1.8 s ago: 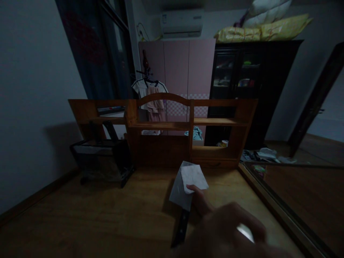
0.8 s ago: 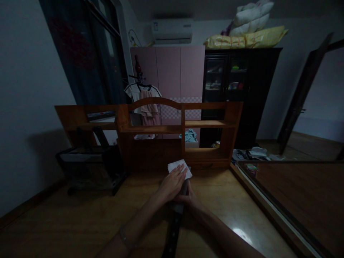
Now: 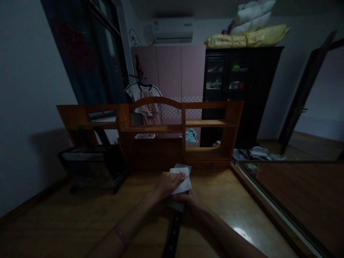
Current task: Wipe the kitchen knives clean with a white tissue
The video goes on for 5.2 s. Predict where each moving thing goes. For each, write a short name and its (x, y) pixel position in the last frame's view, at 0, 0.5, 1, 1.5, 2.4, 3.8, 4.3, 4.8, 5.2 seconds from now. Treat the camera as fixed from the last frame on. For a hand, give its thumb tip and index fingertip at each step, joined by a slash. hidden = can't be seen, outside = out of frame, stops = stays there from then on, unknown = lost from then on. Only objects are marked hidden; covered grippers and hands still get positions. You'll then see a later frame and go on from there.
white tissue: (181, 180) (182, 180) (187, 171) (187, 179) (174, 170) (187, 175) (189, 174) (189, 176) (185, 173)
left hand: (183, 176)/(186, 178) (185, 176)/(187, 179) (189, 178)/(195, 169) (185, 179)/(193, 175) (173, 173)/(178, 166) (185, 182)/(190, 173) (189, 179)/(193, 167) (187, 178)/(190, 167) (187, 177)/(190, 167)

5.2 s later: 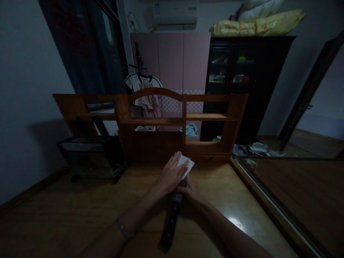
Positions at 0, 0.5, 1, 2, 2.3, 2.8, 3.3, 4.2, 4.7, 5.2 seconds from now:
white tissue: (184, 166) (184, 165) (182, 164) (187, 166) (185, 163) (182, 165) (187, 165) (178, 161) (185, 169) (182, 172)
left hand: (186, 170)/(190, 160) (188, 169)/(194, 163) (184, 168)/(187, 160) (192, 171)/(195, 161) (188, 166)/(191, 157) (184, 169)/(189, 161) (194, 170)/(195, 160) (179, 164)/(180, 155) (191, 173)/(193, 162) (187, 181)/(190, 169)
right hand: (176, 190)/(180, 168) (175, 190)/(177, 176) (174, 190)/(179, 170) unknown

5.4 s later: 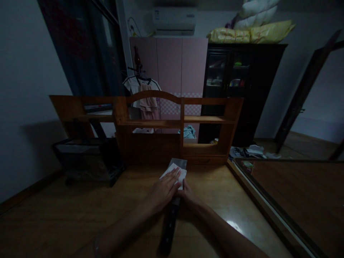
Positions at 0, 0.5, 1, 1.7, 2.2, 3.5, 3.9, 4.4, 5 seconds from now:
white tissue: (175, 175) (165, 170) (179, 174) (162, 156) (180, 175) (181, 172) (176, 164) (183, 167) (169, 173)
left hand: (179, 185)/(183, 173) (166, 173)/(167, 163) (184, 185)/(188, 173) (165, 164)/(167, 154) (183, 186)/(189, 174) (186, 183)/(189, 170) (179, 169)/(181, 160) (188, 174)/(191, 163) (168, 176)/(171, 165)
right hand: (174, 192)/(175, 174) (173, 193)/(175, 171) (174, 188)/(173, 178) (173, 193)/(175, 173) (174, 188)/(175, 175) (174, 190)/(173, 180) (173, 193)/(177, 170) (172, 194)/(171, 183) (177, 181)/(174, 171)

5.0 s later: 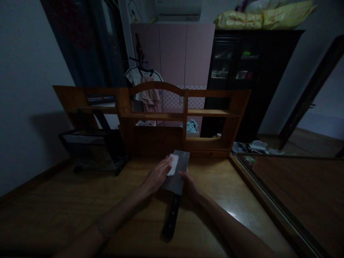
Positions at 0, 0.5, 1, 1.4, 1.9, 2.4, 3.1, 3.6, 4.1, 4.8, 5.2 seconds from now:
white tissue: (172, 165) (175, 175) (168, 168) (173, 176) (172, 175) (162, 169) (176, 180) (161, 165) (177, 186) (163, 171) (175, 192)
left hand: (171, 167)/(174, 157) (180, 186)/(185, 171) (170, 177)/(173, 162) (180, 187)/(184, 172) (179, 185)/(182, 171) (164, 177)/(165, 167) (183, 193)/(187, 175) (163, 174)/(165, 159) (182, 200)/(188, 183) (165, 182)/(168, 165) (178, 205)/(187, 189)
right hand: (180, 172)/(177, 163) (188, 164)/(173, 167) (186, 163)/(174, 164) (181, 170)/(180, 170) (183, 169)/(184, 170) stops

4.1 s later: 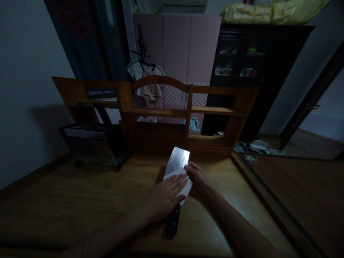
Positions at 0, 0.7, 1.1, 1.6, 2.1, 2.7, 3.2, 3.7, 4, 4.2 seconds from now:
white tissue: (180, 184) (166, 168) (178, 190) (168, 180) (183, 189) (172, 180) (185, 182) (172, 173) (170, 164) (183, 174)
left hand: (185, 198)/(191, 181) (168, 179)/(171, 162) (181, 203)/(190, 187) (168, 192)/(176, 177) (182, 200)/(188, 180) (170, 190)/(177, 175) (188, 194)/(193, 175) (175, 183)/(180, 169) (173, 170)/(176, 158) (185, 186)/(190, 170)

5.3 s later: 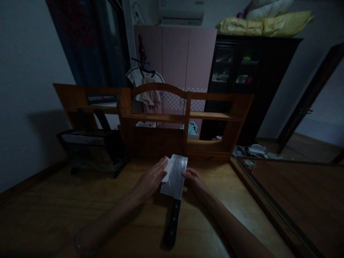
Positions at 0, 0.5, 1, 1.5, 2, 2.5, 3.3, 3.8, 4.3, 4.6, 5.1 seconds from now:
white tissue: (167, 169) (179, 188) (176, 186) (175, 187) (174, 187) (172, 188) (169, 193) (174, 181) (171, 173) (175, 185) (169, 176)
cleaver with black handle: (175, 190) (175, 190) (175, 192) (175, 192) (176, 192) (175, 193) (176, 194) (177, 192) (178, 182) (178, 184) (179, 187)
left hand: (166, 172)/(169, 160) (181, 200)/(189, 185) (176, 196)/(184, 182) (177, 197)/(185, 183) (176, 197)/(183, 183) (174, 197)/(181, 184) (173, 203)/(180, 188) (176, 190)/(184, 177) (172, 184)/(177, 169) (177, 201)/(186, 185) (171, 180)/(178, 171)

